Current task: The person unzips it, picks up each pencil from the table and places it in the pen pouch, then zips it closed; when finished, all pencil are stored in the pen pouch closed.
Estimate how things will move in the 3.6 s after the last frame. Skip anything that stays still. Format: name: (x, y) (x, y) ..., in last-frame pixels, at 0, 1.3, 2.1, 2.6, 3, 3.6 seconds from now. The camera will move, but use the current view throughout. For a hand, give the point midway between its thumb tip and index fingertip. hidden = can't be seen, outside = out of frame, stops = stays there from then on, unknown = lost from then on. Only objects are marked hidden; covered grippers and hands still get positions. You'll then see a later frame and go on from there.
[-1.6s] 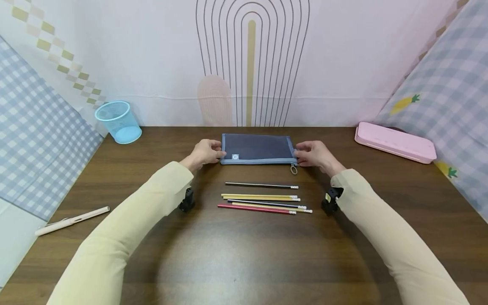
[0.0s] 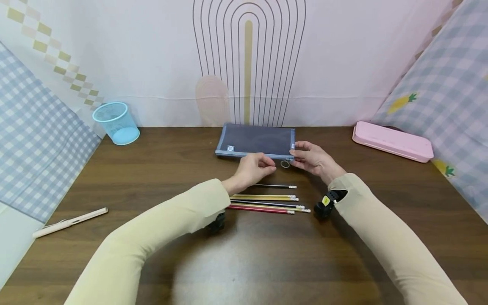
blue mesh zipper pen pouch: (257, 141) (256, 142) (259, 142) (264, 141) (268, 140) (271, 141)
left hand: (276, 167) (278, 162) (264, 159) (250, 155) (242, 154) (236, 152)
right hand: (292, 149) (290, 150) (293, 149) (300, 149) (304, 148) (308, 148)

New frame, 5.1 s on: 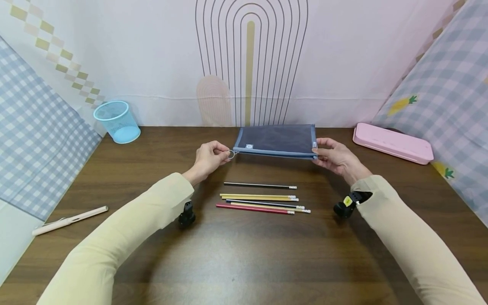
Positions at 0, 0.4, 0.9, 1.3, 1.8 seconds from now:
left hand: (231, 153) (231, 153) (231, 154) (232, 161) (238, 144)

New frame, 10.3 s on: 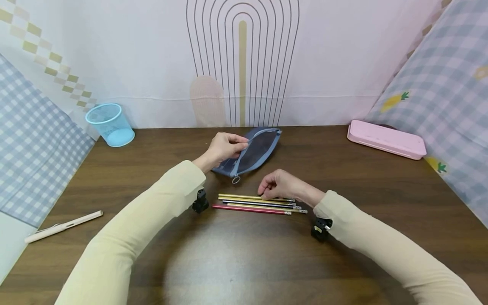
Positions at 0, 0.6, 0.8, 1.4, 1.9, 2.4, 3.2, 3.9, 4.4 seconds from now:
yellow pencil: (256, 197) (260, 196) (265, 192) (273, 164) (260, 158) (254, 155) hidden hidden hidden
right hand: (263, 196) (269, 198) (274, 194) (274, 165) (262, 155) (257, 152) (260, 171) (266, 201) (270, 201)

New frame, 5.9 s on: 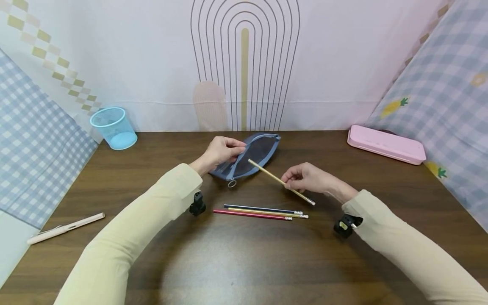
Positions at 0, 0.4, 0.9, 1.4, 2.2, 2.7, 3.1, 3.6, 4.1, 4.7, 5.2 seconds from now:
yellow pencil: (281, 182) (268, 169) (259, 161) (255, 157) hidden hidden hidden hidden hidden hidden hidden
dark blue pencil: (263, 209) (263, 209) (263, 209) (263, 209) (263, 209) (263, 209) (263, 207) (265, 206) (278, 189) (269, 171) (258, 163)
right hand: (285, 185) (269, 170) (261, 159) (255, 157) (263, 194) (265, 206) (266, 206) (268, 206) (278, 189) (269, 168) (261, 158)

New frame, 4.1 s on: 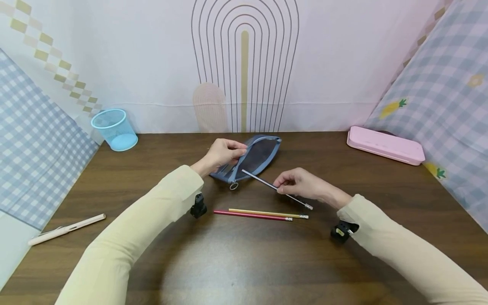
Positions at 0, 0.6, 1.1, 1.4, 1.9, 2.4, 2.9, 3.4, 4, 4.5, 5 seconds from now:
dark blue pencil: (278, 190) (268, 172) (258, 164) (255, 159) (257, 157) hidden hidden hidden hidden hidden hidden
yellow pencil: (268, 213) (268, 213) (268, 213) (268, 213) (268, 213) (268, 213) (268, 213) (268, 213) (268, 210) (267, 210) (271, 202)
right hand: (278, 189) (269, 168) (261, 159) (257, 158) (254, 161) (258, 164) (265, 198) (268, 208) (269, 209) (270, 210) (274, 204)

